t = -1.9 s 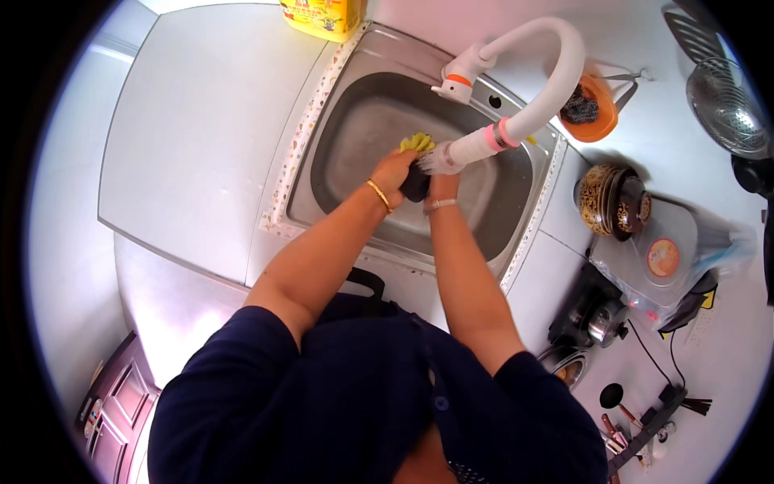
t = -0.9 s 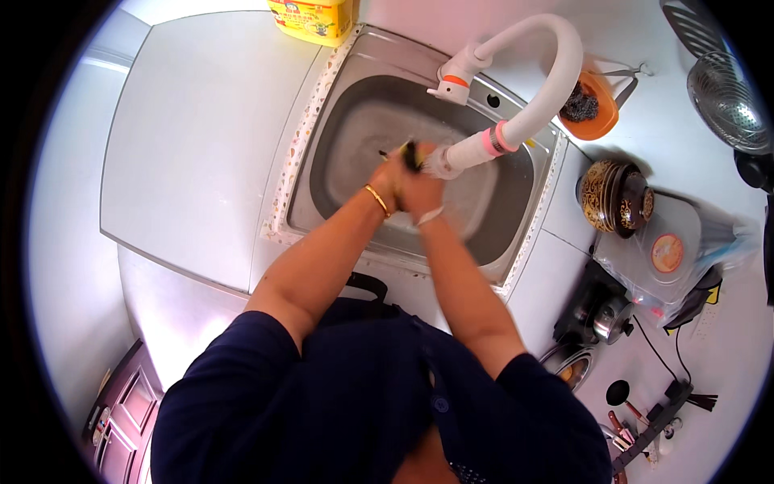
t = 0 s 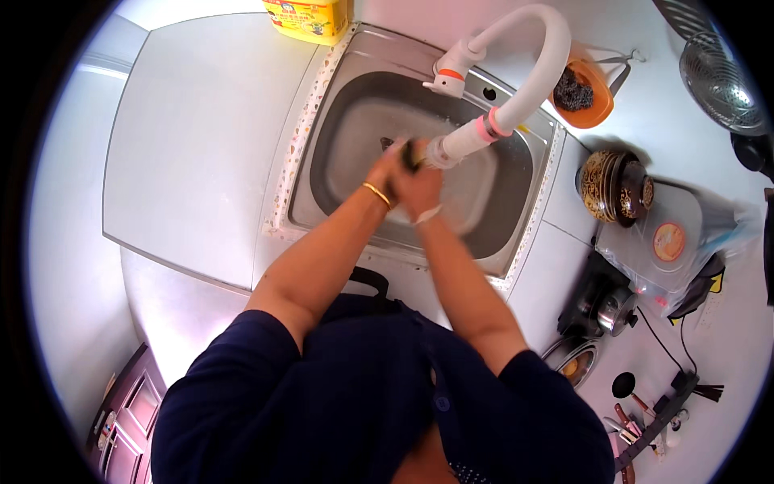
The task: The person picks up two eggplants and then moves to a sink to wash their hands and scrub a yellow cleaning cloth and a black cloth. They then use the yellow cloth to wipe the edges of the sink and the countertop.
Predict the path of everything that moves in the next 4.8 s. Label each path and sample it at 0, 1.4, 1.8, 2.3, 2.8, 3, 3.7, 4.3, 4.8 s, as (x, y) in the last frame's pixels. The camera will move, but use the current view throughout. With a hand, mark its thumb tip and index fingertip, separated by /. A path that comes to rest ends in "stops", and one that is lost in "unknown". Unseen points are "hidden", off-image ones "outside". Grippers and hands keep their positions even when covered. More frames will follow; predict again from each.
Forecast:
yellow and black cleaning cloth: (409, 157) (415, 180) (410, 163) (417, 149) (416, 175) (389, 156) (441, 190) (419, 173) (418, 170)
left hand: (408, 141)/(425, 151) (410, 160)/(421, 159) (402, 153)/(417, 159) (394, 134)/(405, 137) (417, 153)/(426, 161) (404, 153)/(417, 150) (451, 194)/(462, 200) (444, 188)/(442, 172) (425, 183)/(416, 184)
right hand: (406, 150)/(416, 148) (410, 148)/(417, 150) (402, 152)/(411, 154) (471, 149)/(459, 141) (416, 159)/(423, 155) (393, 160)/(402, 158) (440, 160)/(422, 144) (416, 139)/(416, 142) (446, 140)/(437, 142)

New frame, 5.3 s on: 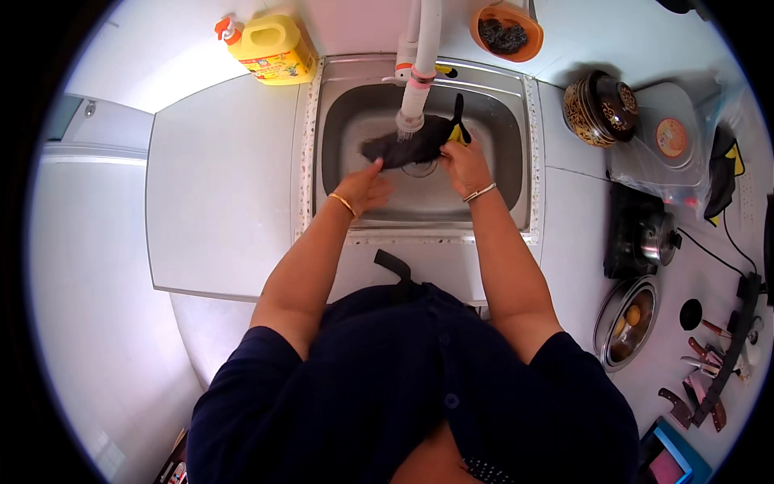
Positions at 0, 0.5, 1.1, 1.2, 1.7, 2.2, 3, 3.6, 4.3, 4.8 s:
yellow and black cleaning cloth: (416, 144) (408, 187) (420, 161) (414, 161) (389, 161) (407, 169) (411, 105) (473, 201) (487, 123) (406, 126)
left hand: (374, 155)/(380, 157) (407, 168)/(414, 152) (393, 151)/(394, 149) (396, 146)/(401, 147) (382, 140)/(393, 142) (406, 149)/(413, 148) (397, 107)/(401, 105) (427, 167)/(430, 164) (346, 125)/(350, 119) (340, 144)/(343, 139)
right hand: (440, 144)/(436, 132) (430, 168)/(421, 154) (431, 137)/(432, 138) (424, 138)/(419, 138) (369, 169)/(371, 162) (399, 131)/(406, 137) (437, 100)/(431, 93) (450, 225)/(452, 219) (498, 123)/(494, 116) (376, 143)/(378, 134)

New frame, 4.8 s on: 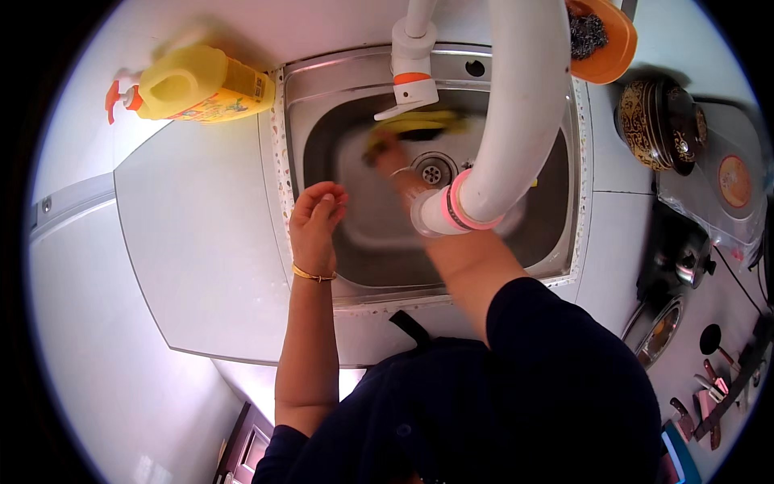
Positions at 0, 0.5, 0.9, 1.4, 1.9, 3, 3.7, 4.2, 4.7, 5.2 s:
yellow and black cleaning cloth: (409, 126) (486, 187) (461, 199) (428, 217) (459, 139) (429, 206) (384, 226) (390, 198) (396, 214) (376, 202)
left hand: (328, 197)/(331, 187) (353, 210)/(357, 201) (342, 209)/(344, 201) (366, 217)/(369, 210) (361, 224)/(364, 217) (403, 169)/(418, 169) (393, 179)/(406, 170) (403, 183)/(404, 169) (396, 171)/(409, 166) (372, 183)/(394, 181)
right hand: (374, 153)/(375, 141) (492, 156)/(494, 155) (381, 196)/(382, 191) (387, 197)/(384, 192) (475, 153)/(480, 146) (414, 184)/(425, 178) (387, 198)/(394, 190) (384, 222)/(388, 207) (403, 163)/(412, 161) (384, 220)/(386, 201)

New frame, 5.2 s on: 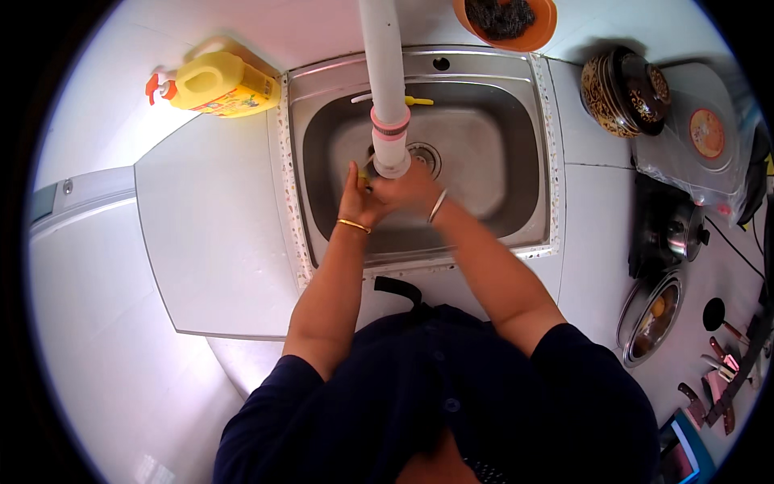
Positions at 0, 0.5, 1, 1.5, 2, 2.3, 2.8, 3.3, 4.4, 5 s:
yellow and black cleaning cloth: (366, 180) (382, 184) (441, 166) (432, 198) (414, 211) (425, 204) (401, 255) (463, 195) (447, 185) (460, 221)
white faucet lever handle: (363, 98) (363, 98) (367, 87) (377, 81) stops
left hand: (365, 167)/(385, 167) (384, 149)/(398, 146) (375, 96)/(375, 96) (401, 174)/(446, 195) (425, 222)/(426, 203) (417, 200)/(420, 188) (427, 249)/(432, 244) (456, 203)/(469, 178) (443, 205)/(440, 174) (439, 184)/(455, 171)
right hand: (369, 189)/(373, 175) (380, 153)/(391, 141) (431, 154)/(428, 139) (443, 178)/(440, 152) (435, 199)/(416, 178) (422, 219)/(424, 213) (437, 238)/(406, 231) (453, 208)/(454, 193) (464, 186)/(465, 174) (517, 232)/(519, 205)

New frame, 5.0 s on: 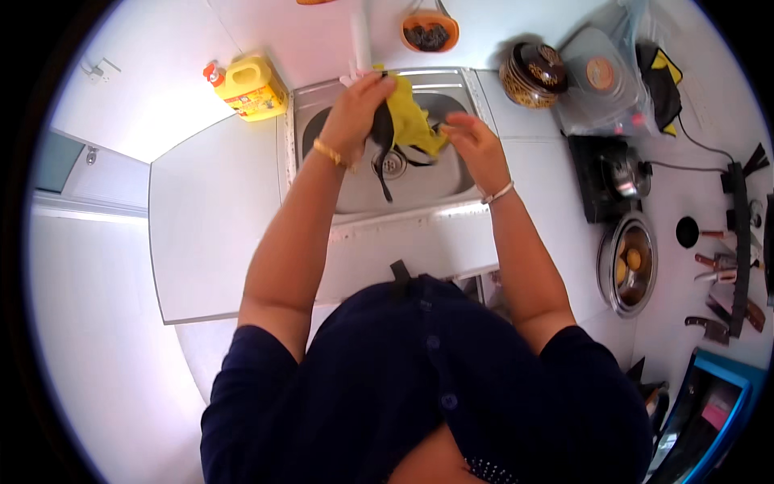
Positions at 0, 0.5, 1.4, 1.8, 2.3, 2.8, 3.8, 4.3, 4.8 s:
yellow and black cleaning cloth: (403, 123) (487, 153) (484, 112) (485, 120) (492, 211) (320, 251) (274, 150) (302, 117) (324, 106)
left hand: (383, 83)/(392, 84) (467, 118)/(464, 107) (477, 116)/(476, 100) (478, 121)/(478, 105) (483, 228)/(492, 208) (320, 285)/(318, 258) (271, 166)/(270, 146) (306, 135)/(305, 113) (322, 120)/(320, 94)
right hand: (445, 137)/(444, 123) (530, 150)/(523, 136) (480, 107)/(480, 93) (482, 112)/(481, 102) (488, 220)/(502, 205) (324, 266)/(328, 244) (275, 150)/(280, 133) (312, 113)/(317, 94) (329, 96)/(335, 83)

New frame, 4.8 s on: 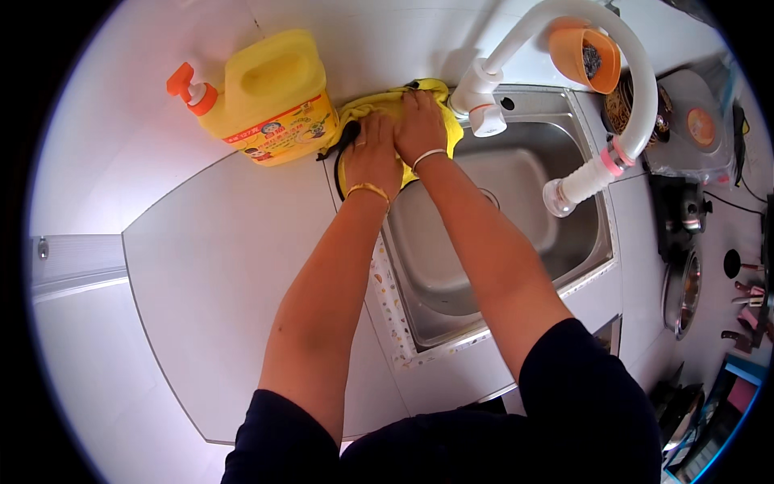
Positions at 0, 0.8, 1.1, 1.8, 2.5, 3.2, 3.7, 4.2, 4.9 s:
yellow and black cleaning cloth: (394, 133) (388, 143) (477, 118) (539, 114) (576, 253) (373, 234) (379, 137) (525, 120) (562, 148)
left hand: (395, 158)/(389, 114) (397, 176)/(398, 143) (470, 163)/(467, 136) (557, 141)/(557, 109) (569, 282)/(573, 268) (389, 277)/(383, 259) (406, 171)/(401, 153) (532, 136)/(535, 123) (562, 133)/(559, 127)
right hand: (402, 118)/(406, 97) (430, 151)/(417, 130) (483, 139)/(478, 118) (559, 124)/(557, 102) (577, 276)/(579, 255) (395, 268)/(382, 244) (413, 159)/(401, 138) (541, 137)/(532, 117) (575, 168)/(576, 156)

